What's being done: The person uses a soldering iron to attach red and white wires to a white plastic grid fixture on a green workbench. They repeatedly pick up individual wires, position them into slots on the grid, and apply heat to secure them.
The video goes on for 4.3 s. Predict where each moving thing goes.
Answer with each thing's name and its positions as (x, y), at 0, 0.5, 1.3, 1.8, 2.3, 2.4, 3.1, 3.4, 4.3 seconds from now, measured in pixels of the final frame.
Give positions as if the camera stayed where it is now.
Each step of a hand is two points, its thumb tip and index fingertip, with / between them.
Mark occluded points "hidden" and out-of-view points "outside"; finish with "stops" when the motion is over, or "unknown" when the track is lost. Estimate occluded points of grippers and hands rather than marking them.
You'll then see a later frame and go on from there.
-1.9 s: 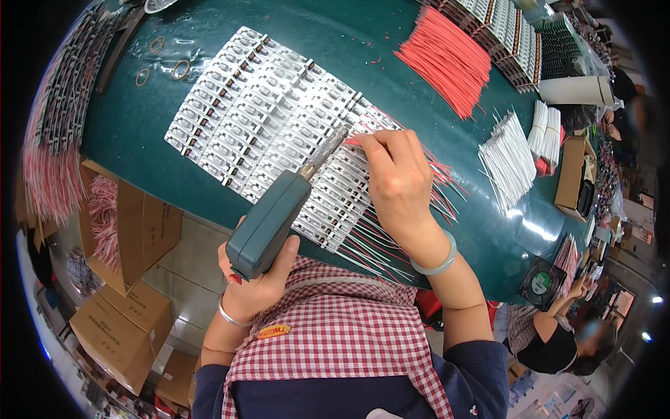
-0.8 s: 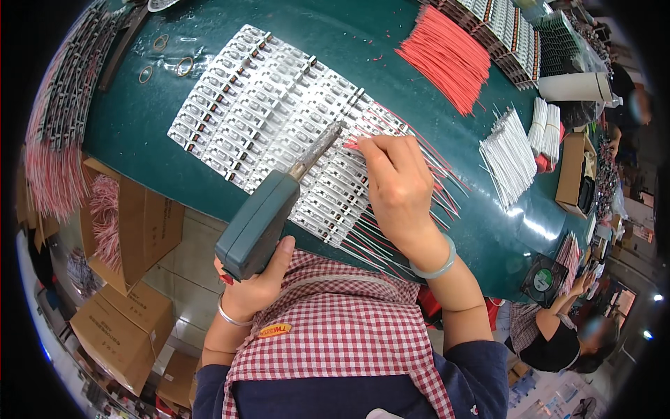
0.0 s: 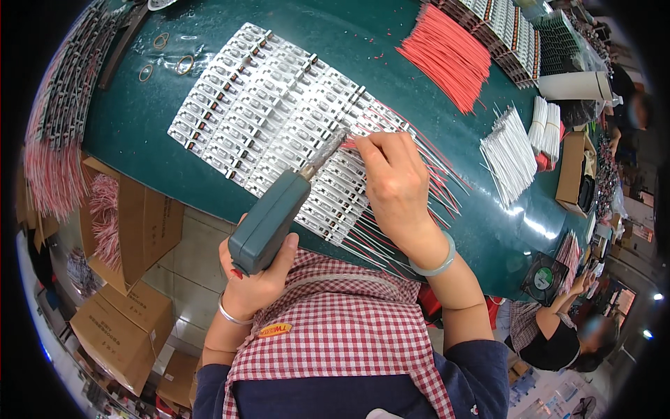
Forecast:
dark green soldering gun: (275, 212) (262, 220) (272, 220) (258, 224) (263, 231) (265, 230) (255, 235) (253, 234) (260, 237)
small bunch of red wires: (354, 145) (351, 151) (348, 153) (347, 153) (342, 162) (342, 162) (340, 160) (337, 164) (337, 165)
left hand: (294, 237)/(286, 223) (285, 245)/(275, 231) (289, 246)/(281, 230) (282, 251)/(272, 236) (282, 256)/(276, 244) (282, 254)/(277, 245) (278, 258)/(269, 244) stops
right hand: (368, 160)/(363, 140) (367, 168)/(362, 146) (364, 168)/(357, 146) (361, 167)/(358, 148) (356, 174)/(354, 156) (355, 173)/(353, 156) (356, 174)/(352, 155) (356, 181)/(350, 158) (350, 182)/(346, 165)

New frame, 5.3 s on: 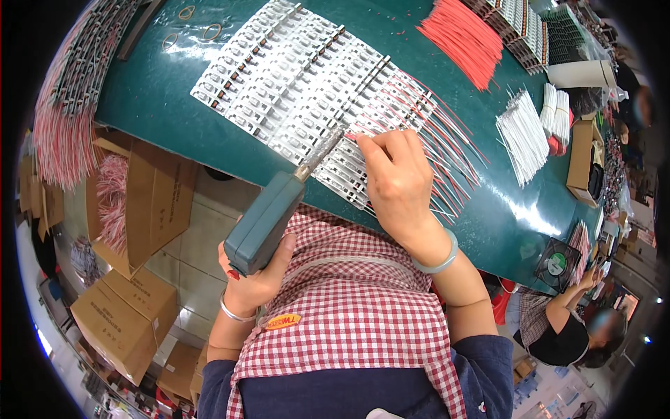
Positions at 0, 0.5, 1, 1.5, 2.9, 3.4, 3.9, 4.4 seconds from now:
dark green soldering gun: (271, 212) (274, 209) (264, 216) (269, 219) (265, 230) (254, 233) (249, 221) (244, 221)
small bunch of red wires: (355, 137) (354, 136) (354, 136) (350, 145) (347, 153) (346, 153) hidden hidden
left hand: (291, 237)/(283, 222) (292, 234)/(285, 223) (287, 243)/(277, 229) (288, 243)/(281, 231) (281, 253)/(276, 242) (276, 256)/(263, 235) (270, 244)/(258, 221) (266, 245)/(253, 223)
right hand: (368, 154)/(365, 139) (369, 153)/(364, 137) (368, 152)/(365, 137) (363, 161)/(359, 145) (360, 168)/(352, 152) (360, 169)/(352, 153) (442, 58)/(444, 50) (446, 35)/(446, 33)

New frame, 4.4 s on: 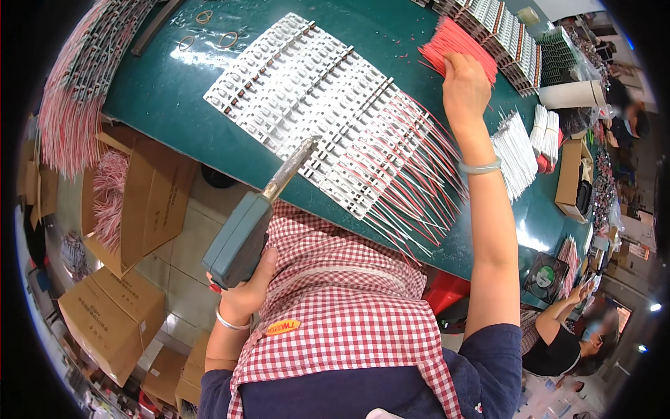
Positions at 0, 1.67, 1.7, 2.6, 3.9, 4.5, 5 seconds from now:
dark green soldering gun: (246, 227) (263, 241) (263, 241) (253, 249) (251, 251) (222, 234) (230, 220)
white plastic grid panel: (317, 111) (317, 111) (317, 111) (317, 111) (317, 111) (316, 112) (343, 129)
small bunch of red wires: (448, 58) (337, 176) (337, 176) (336, 178) (329, 181) (329, 124) (360, 161)
left hand: (266, 252)/(255, 229) (279, 264)/(272, 252) (279, 264)/(272, 252) (272, 268)/(262, 252) (270, 270)/(260, 255) (253, 258)/(235, 230) (263, 245)/(246, 217)
right hand: (445, 60)/(446, 58) (351, 189)/(345, 173) (351, 189)/(345, 173) (351, 186)/(344, 173) (346, 197)/(338, 180) (337, 121)/(335, 119) (378, 162)/(369, 159)

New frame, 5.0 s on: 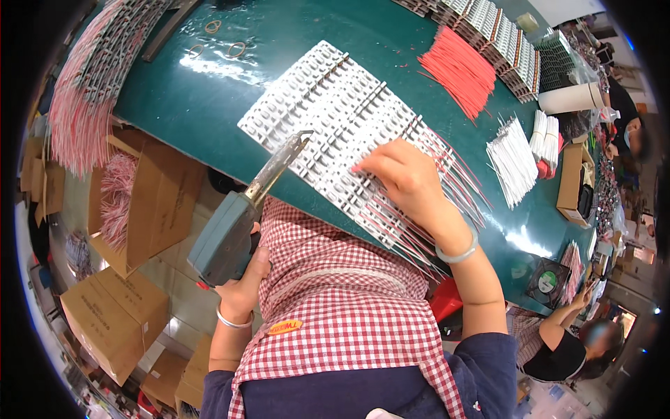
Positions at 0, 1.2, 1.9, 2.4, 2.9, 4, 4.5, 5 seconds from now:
dark green soldering gun: (231, 226) (324, 149) (310, 157) (315, 161) (310, 164) (299, 161) (311, 156) (323, 153)
small bunch of red wires: (358, 170) (395, 113) stops
left hand: (263, 251)/(247, 223) (339, 177)/(330, 160) (330, 185)/(320, 171) (331, 189)/(323, 173) (327, 193)/(319, 179) (321, 188)/(307, 172) (328, 185)/(318, 170) (337, 180)/(329, 165)
right hand: (375, 170)/(367, 168) (408, 129)/(403, 113) (407, 126)/(405, 113) (403, 131)/(400, 117) (406, 132)/(399, 117) (401, 129)/(399, 122) (407, 128)/(405, 113) (405, 128)/(402, 114)

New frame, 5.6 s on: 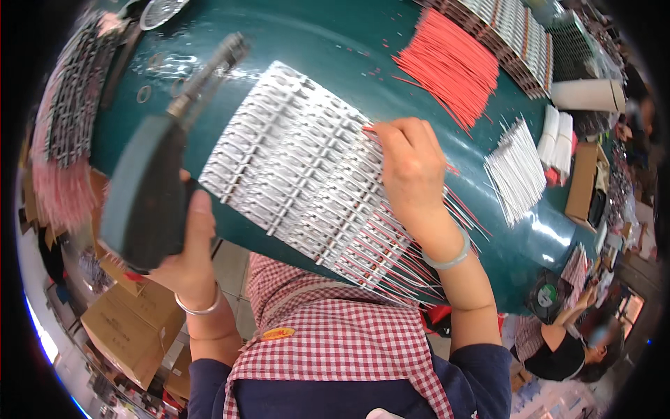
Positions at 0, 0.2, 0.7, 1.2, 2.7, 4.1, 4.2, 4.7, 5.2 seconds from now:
dark green soldering gun: (153, 178) hidden (129, 149) (195, 202) (272, 228) (267, 229) (269, 229) stops
small bunch of red wires: (370, 130) (374, 130) (375, 131) (364, 151) (362, 151) (367, 152) (363, 152) stops
left hand: (201, 194)/(166, 168) (65, 150)/(46, 139) (128, 166)/(145, 144) (184, 210)/(197, 195) (293, 249)/(284, 234) stops
right hand: (387, 143)/(381, 130) (392, 141)/(384, 128) (390, 145)/(383, 133) (378, 162)/(371, 154) (377, 165)/(370, 154) stops

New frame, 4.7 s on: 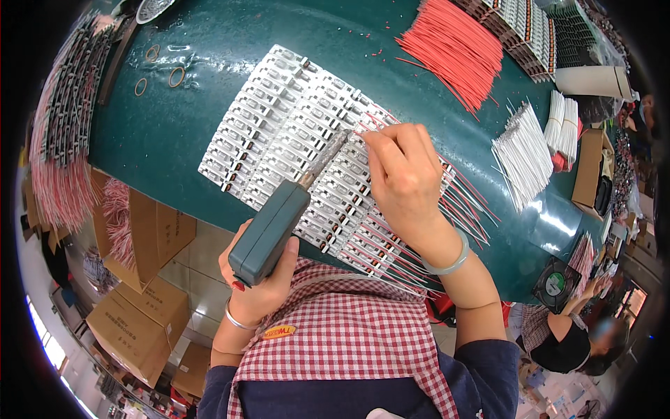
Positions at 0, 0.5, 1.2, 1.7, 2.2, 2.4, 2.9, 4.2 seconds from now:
dark green soldering gun: (274, 222) (272, 222) (265, 220) (267, 220) (278, 214) (278, 214) (265, 220) (259, 228)
small bunch of red wires: (364, 135) (363, 134) (379, 123) (366, 136) (364, 134) (364, 134) (363, 134) (359, 144)
right hand: (373, 149)/(370, 138) (375, 150)/(371, 139) (387, 129)/(390, 125) (375, 145)/(376, 139) (370, 141)/(376, 137) (371, 140)/(377, 138) (370, 140)/(377, 138) (365, 154)/(367, 152)

